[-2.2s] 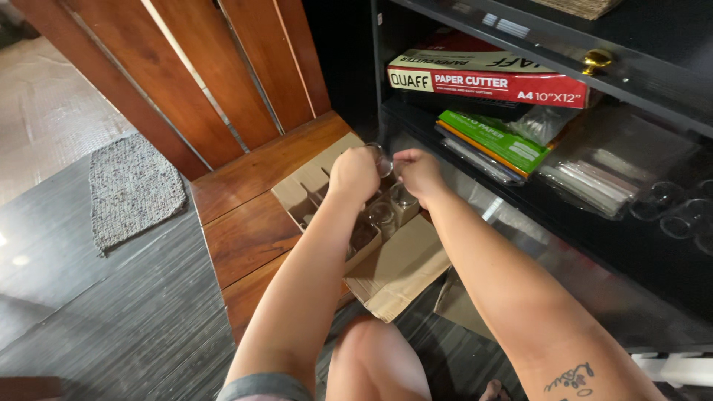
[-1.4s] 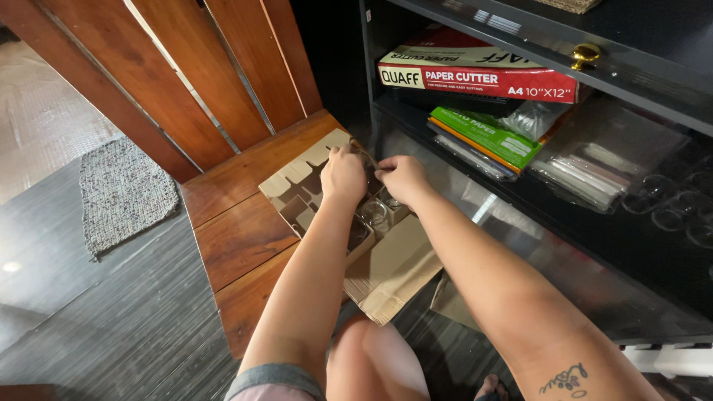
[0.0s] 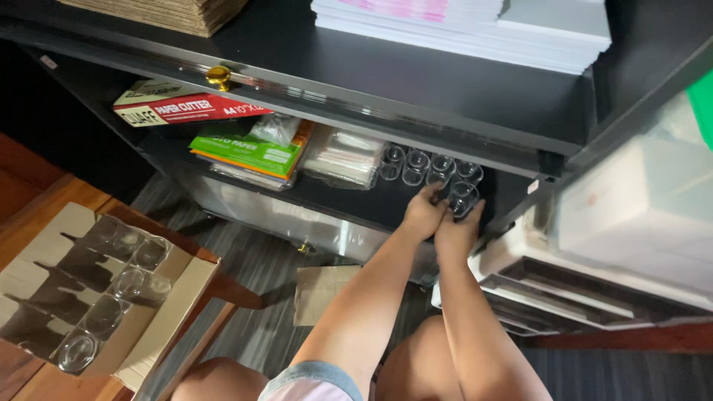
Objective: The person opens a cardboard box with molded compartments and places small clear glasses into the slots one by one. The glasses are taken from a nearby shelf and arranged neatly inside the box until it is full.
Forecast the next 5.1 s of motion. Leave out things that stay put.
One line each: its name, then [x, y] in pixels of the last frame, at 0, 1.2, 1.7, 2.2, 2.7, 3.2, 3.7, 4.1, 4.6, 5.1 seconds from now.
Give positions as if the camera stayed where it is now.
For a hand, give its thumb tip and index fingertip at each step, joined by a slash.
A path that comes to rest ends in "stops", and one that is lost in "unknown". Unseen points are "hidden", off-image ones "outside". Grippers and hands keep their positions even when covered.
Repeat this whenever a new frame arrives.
small clear glass: [461, 198] [109, 205] [72, 240] [97, 226] [104, 221] [108, 221] [108, 219] [108, 222] stops
left hand: [455, 201]/[449, 182] [116, 211]/[94, 200] [81, 249]/[60, 237] [96, 249]/[84, 228] [94, 248]/[94, 227] [75, 254]/[88, 236] [103, 246]/[92, 234] [157, 202]/[149, 194] [374, 163]/[376, 162] [408, 177]/[399, 163]
right hand: [451, 210]/[487, 201] [119, 224]/[132, 187] [83, 257]/[99, 230] [111, 258]/[118, 237] [116, 257]/[116, 235] [118, 263]/[112, 241] [120, 263]/[115, 242] [206, 195]/[203, 179] [398, 174]/[398, 166] [405, 180]/[407, 169]

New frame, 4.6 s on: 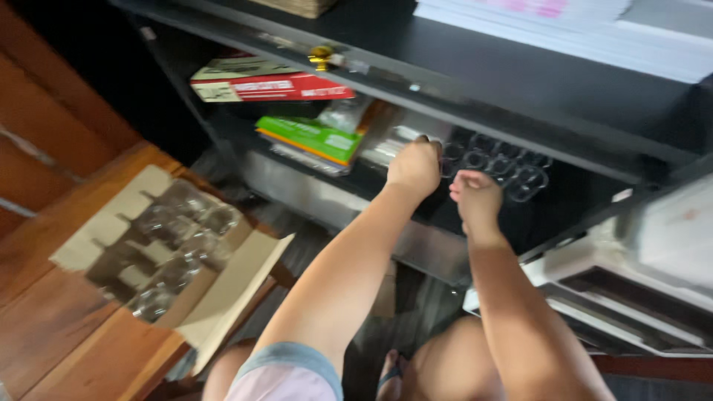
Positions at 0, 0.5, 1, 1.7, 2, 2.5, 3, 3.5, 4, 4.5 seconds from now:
small clear glass: [448, 165] [453, 158] [452, 171] [366, 158] [235, 171] [124, 207] [138, 222] [147, 230] [156, 222] [159, 220]
left hand: [441, 164]/[441, 163] [467, 182]/[459, 167] [458, 180]/[454, 177] [380, 181]/[357, 155] [250, 198]/[218, 165] [144, 235]/[117, 206] [150, 240]/[129, 220] [155, 246]/[142, 229] [162, 247]/[137, 227] [286, 173]/[282, 166]
right hand: [457, 177]/[457, 169] [461, 184]/[464, 174] [450, 193]/[456, 188] [359, 185]/[368, 174] [249, 208]/[248, 170] [133, 251]/[132, 199] [144, 247]/[136, 213] [170, 255]/[155, 220] [162, 259]/[159, 216] [276, 194]/[277, 159]

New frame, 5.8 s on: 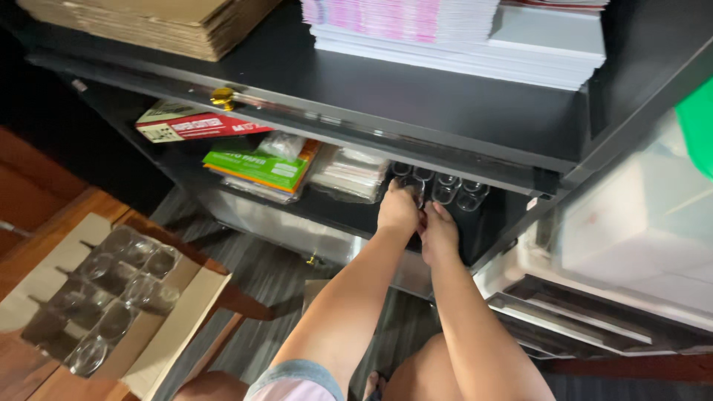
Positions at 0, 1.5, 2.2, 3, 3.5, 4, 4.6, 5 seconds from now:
cardboard box with compartments: [109, 303] [109, 303] [109, 303] [122, 311] [118, 311] [123, 308] [123, 317] [124, 313]
small clear glass: [413, 195] outside [17, 329] [36, 330] [47, 333] [56, 330] hidden hidden
left hand: [418, 209]/[418, 201] [37, 327]/outside [91, 326]/[52, 325] [86, 346]/[60, 327] [84, 345]/[61, 329] [52, 321]/[24, 314] [80, 340]/[67, 333] [84, 341]/[36, 328]
right hand: [429, 200]/[432, 199] [4, 307]/[23, 270] [39, 333]/[18, 303] [58, 330]/[22, 318] [79, 343]/[74, 330] [37, 332]/[50, 307] [137, 252]/[131, 225] [141, 271]/[117, 249]

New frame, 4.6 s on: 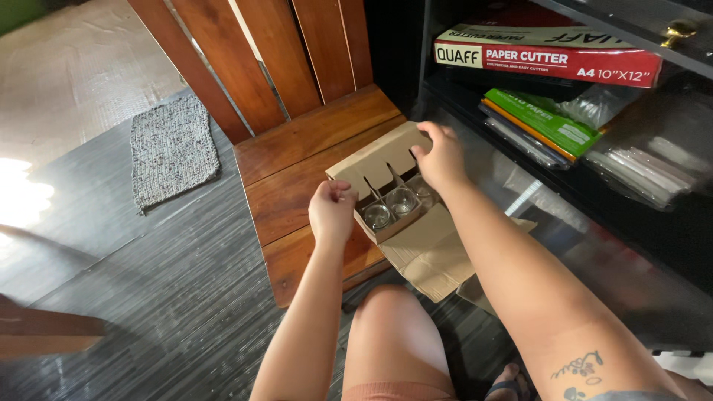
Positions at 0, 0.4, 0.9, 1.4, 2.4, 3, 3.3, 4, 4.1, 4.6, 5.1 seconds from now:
cardboard box with compartments: [396, 198] [395, 196] [395, 200] [397, 198] [401, 201] [406, 192] [396, 188] [381, 193] [383, 189] [398, 189] [398, 189]
left hand: [356, 200]/[348, 191] [356, 202]/[332, 177] [355, 200]/[353, 160] [356, 199]/[372, 157] [400, 165]/[396, 131] [388, 148]/[393, 139] [390, 154]/[388, 137] [401, 162]/[388, 150] [403, 168]/[390, 134] [654, 207]/[638, 217] outside
right hand: [413, 152]/[418, 128] [404, 169]/[398, 143] [400, 170]/[388, 148] [406, 164]/[400, 146] [419, 156]/[409, 147] [537, 202]/[534, 188] [605, 246]/[606, 236] [660, 286]/[656, 279] [668, 287]/[660, 281] outside outside

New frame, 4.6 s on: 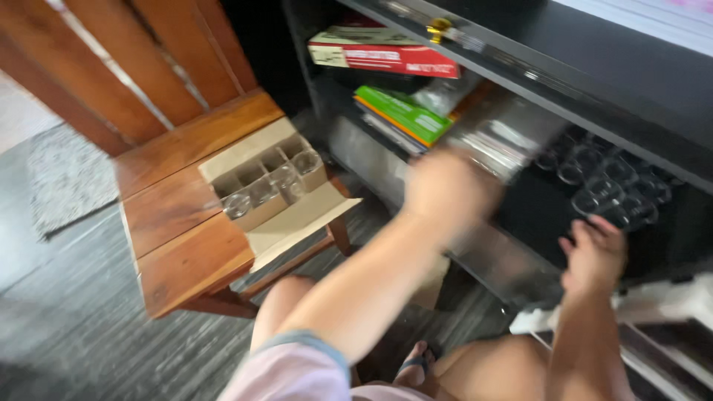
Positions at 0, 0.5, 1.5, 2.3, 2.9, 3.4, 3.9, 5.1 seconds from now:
small clear glass: [594, 197] [594, 209] [523, 205] [295, 122] [218, 172] [233, 180] [238, 183] [223, 190]
left hand: [476, 187]/[472, 197] [600, 218]/[606, 210] [535, 220]/[529, 217] [304, 143]/[277, 124] [233, 175]/[204, 162] [252, 193]/[220, 169] [256, 195]/[227, 175] [438, 165]/[428, 152]
right hand: [580, 225]/[591, 218] [610, 222]/[650, 212] [543, 226]/[540, 214] [314, 148]/[314, 130] [236, 186]/[229, 172] [248, 197]/[243, 175] [251, 199]/[244, 176] [542, 186]/[553, 177]

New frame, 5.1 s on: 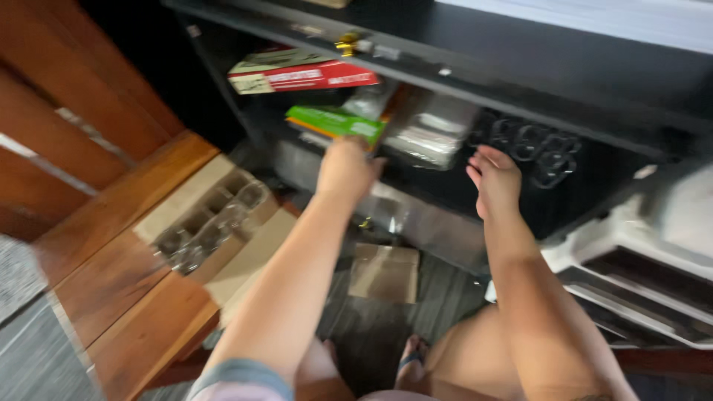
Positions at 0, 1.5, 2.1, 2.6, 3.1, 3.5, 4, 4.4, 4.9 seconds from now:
small clear glass: [550, 169] [459, 172] [253, 200] [175, 233] [183, 220] [185, 221] [189, 223] stops
left hand: [379, 166]/[367, 156] [471, 187]/[450, 167] [270, 199]/[253, 195] [181, 233]/[172, 204] [211, 238]/[183, 215] [206, 231]/[189, 219] [206, 239]/[184, 214] [213, 239]/[187, 220] [360, 162]/[357, 167]
right hand: [474, 162]/[481, 151] [460, 184]/[481, 166] [273, 210]/[269, 176] [183, 247]/[172, 208] [191, 237]/[166, 209] [189, 232]/[169, 212] [197, 236]/[194, 231] [200, 230]/[195, 224] [359, 167]/[357, 148]

